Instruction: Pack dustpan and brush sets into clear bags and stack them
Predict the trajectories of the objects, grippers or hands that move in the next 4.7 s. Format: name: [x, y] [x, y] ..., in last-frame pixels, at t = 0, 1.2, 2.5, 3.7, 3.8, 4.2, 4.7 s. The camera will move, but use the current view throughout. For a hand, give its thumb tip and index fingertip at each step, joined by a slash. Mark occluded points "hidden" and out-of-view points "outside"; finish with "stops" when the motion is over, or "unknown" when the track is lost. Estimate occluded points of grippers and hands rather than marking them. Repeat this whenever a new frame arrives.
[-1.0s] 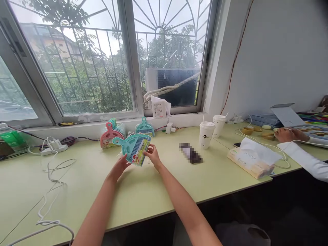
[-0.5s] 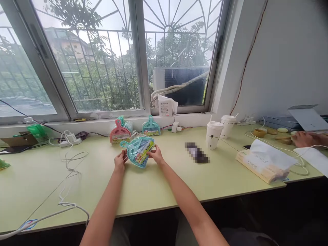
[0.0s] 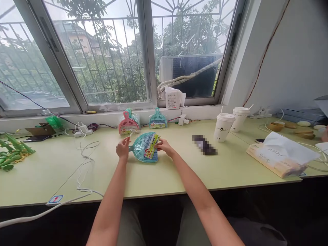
teal dustpan: [143, 149] [145, 143] [151, 145] [146, 153] [147, 153] [164, 151] [161, 149]
teal brush with blue bristles: [145, 147] [145, 143] [152, 145] [176, 152] [176, 151] [162, 148] [162, 148]
colorful label card: [152, 146] [192, 145] stops
clear plastic bag: [139, 146] [112, 152] stops
left hand: [129, 138]/[128, 139] [136, 139]/[140, 142] [146, 140]/[145, 137] [136, 147]/[135, 149] [136, 147]/[135, 149] [153, 149]/[152, 146] [146, 150]/[152, 148]
right hand: [152, 147]/[153, 142] [176, 136]/[168, 138] [156, 138]/[156, 140] [170, 146]/[172, 145] [170, 145]/[172, 144] [157, 148]/[158, 147] [156, 149]/[156, 148]

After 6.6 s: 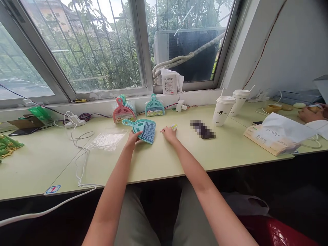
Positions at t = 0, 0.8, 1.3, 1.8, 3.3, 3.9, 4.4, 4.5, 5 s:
teal dustpan: [143, 130] [141, 127] [142, 126] [146, 127] [146, 132] [146, 127] [146, 123] stops
teal brush with blue bristles: [143, 129] [142, 126] [142, 125] [146, 127] [146, 132] [146, 127] [147, 123] stops
colorful label card: [172, 128] [148, 126] [149, 127] [151, 128] [150, 130] [149, 127] [151, 124] stops
clear plastic bag: [107, 141] [107, 141] [107, 141] [107, 141] [116, 134] [125, 121] [127, 115] [128, 118] [120, 118]
left hand: [143, 131]/[140, 129] [143, 129]/[141, 127] [146, 133]/[141, 126] [148, 133]/[145, 128] [128, 135]/[128, 126] [134, 128]/[137, 122] [132, 122]/[131, 120] [138, 124]/[139, 122] [125, 126]/[120, 120]
right hand: [163, 131]/[162, 131] [147, 132]/[146, 126] [150, 127]/[155, 121] [152, 128]/[154, 127] [152, 132]/[154, 129] [151, 128]/[153, 126] [152, 125]/[155, 124] stops

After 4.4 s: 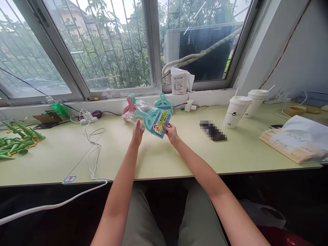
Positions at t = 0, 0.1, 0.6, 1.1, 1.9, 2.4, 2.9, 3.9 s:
teal dustpan: [156, 122] [156, 122] [158, 122] [155, 124] [158, 117] [161, 114] [154, 118] [155, 122]
teal brush with blue bristles: [156, 121] [156, 121] [158, 121] [156, 123] [159, 117] [161, 114] [154, 118] [156, 120]
clear plastic bag: [138, 113] [139, 115] [131, 115] [136, 114] [143, 112] [149, 110] [143, 111] [147, 117]
left hand: [142, 120]/[141, 118] [147, 122]/[148, 120] [135, 124]/[131, 118] [139, 125]/[134, 117] [153, 126]/[156, 122] [154, 123]/[157, 120] [145, 121]/[150, 118] [154, 130]/[157, 123]

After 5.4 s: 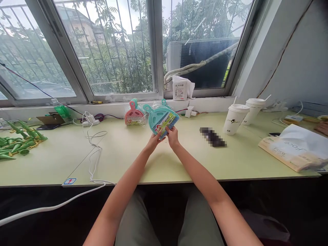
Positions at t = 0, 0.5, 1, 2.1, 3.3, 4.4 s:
teal dustpan: [162, 120] [160, 121] [157, 122] [159, 124] [159, 131] [136, 124]
teal brush with blue bristles: [162, 120] [161, 121] [158, 122] [160, 124] [159, 131] [137, 125]
colorful label card: [166, 124] [163, 125] [161, 125] [162, 127] [160, 137] hidden
clear plastic bag: [159, 118] [158, 119] [157, 120] [159, 123] [159, 131] [136, 125]
left hand: [162, 130]/[162, 127] [158, 129]/[155, 125] [155, 129]/[155, 127] [159, 133]/[157, 129] [156, 135]/[157, 134] [129, 133]/[129, 132]
right hand: [165, 126]/[167, 125] [163, 128]/[164, 126] [162, 128]/[164, 126] [162, 132]/[164, 127] [168, 132]/[170, 129] [148, 130]/[146, 127]

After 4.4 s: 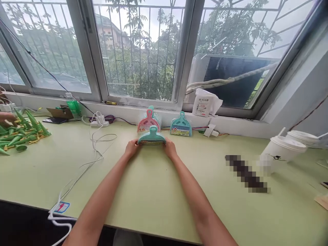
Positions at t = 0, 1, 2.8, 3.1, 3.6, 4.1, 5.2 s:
teal dustpan: [152, 136] [149, 126] stops
teal brush with blue bristles: [152, 137] [149, 126] stops
clear plastic bag: [152, 137] [149, 126] stops
teal dustpan: [181, 126] [181, 126] [182, 141] [182, 142] [178, 140] [178, 141] [181, 143]
teal brush with blue bristles: [181, 126] [181, 126] [180, 141] [180, 142] [176, 140] [177, 141] [180, 143]
colorful label card: [180, 133] [180, 133] [181, 149] [181, 151] [179, 146] [180, 148] [184, 152]
clear plastic bag: [181, 126] [181, 126] [180, 141] [180, 142] [175, 140] [176, 141] [180, 144]
left hand: [141, 144]/[142, 144] [138, 130]/[137, 131] [176, 140]/[174, 139] [178, 141]/[176, 140] [172, 139]/[172, 138] [173, 140]/[172, 138] [175, 142]/[174, 141]
right hand: [163, 145]/[162, 141] [158, 131]/[161, 133] [195, 143]/[193, 143] [193, 150]/[192, 148] [208, 145]/[209, 140] [231, 159]/[244, 154] [188, 154]/[189, 159]

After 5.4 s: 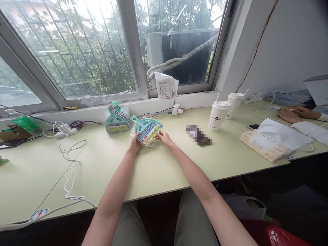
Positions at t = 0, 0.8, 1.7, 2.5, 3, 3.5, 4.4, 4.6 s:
teal dustpan: [148, 131] [158, 129] [137, 135] [152, 138] [140, 133] [144, 148] [164, 146] [164, 148]
teal brush with blue bristles: [148, 130] [158, 128] [138, 134] [154, 136] [155, 139] [175, 144] [164, 148] [164, 148]
colorful label card: [151, 137] [163, 131] [166, 130] [178, 125] stops
clear plastic bag: [147, 131] [107, 136] [101, 147] stops
left hand: [141, 131]/[143, 131] [103, 145]/[102, 142] [126, 132]/[129, 132] [150, 135]/[148, 130] [135, 132]/[134, 128] [135, 138]/[134, 142] [150, 143]/[149, 139] [148, 143]/[152, 143]
right hand: [155, 133]/[156, 135] [163, 131]/[165, 128] [167, 127]/[165, 129] [151, 133]/[153, 130] [152, 130]/[154, 130] [168, 139]/[172, 136] [158, 143]/[159, 142] [156, 143]/[158, 143]

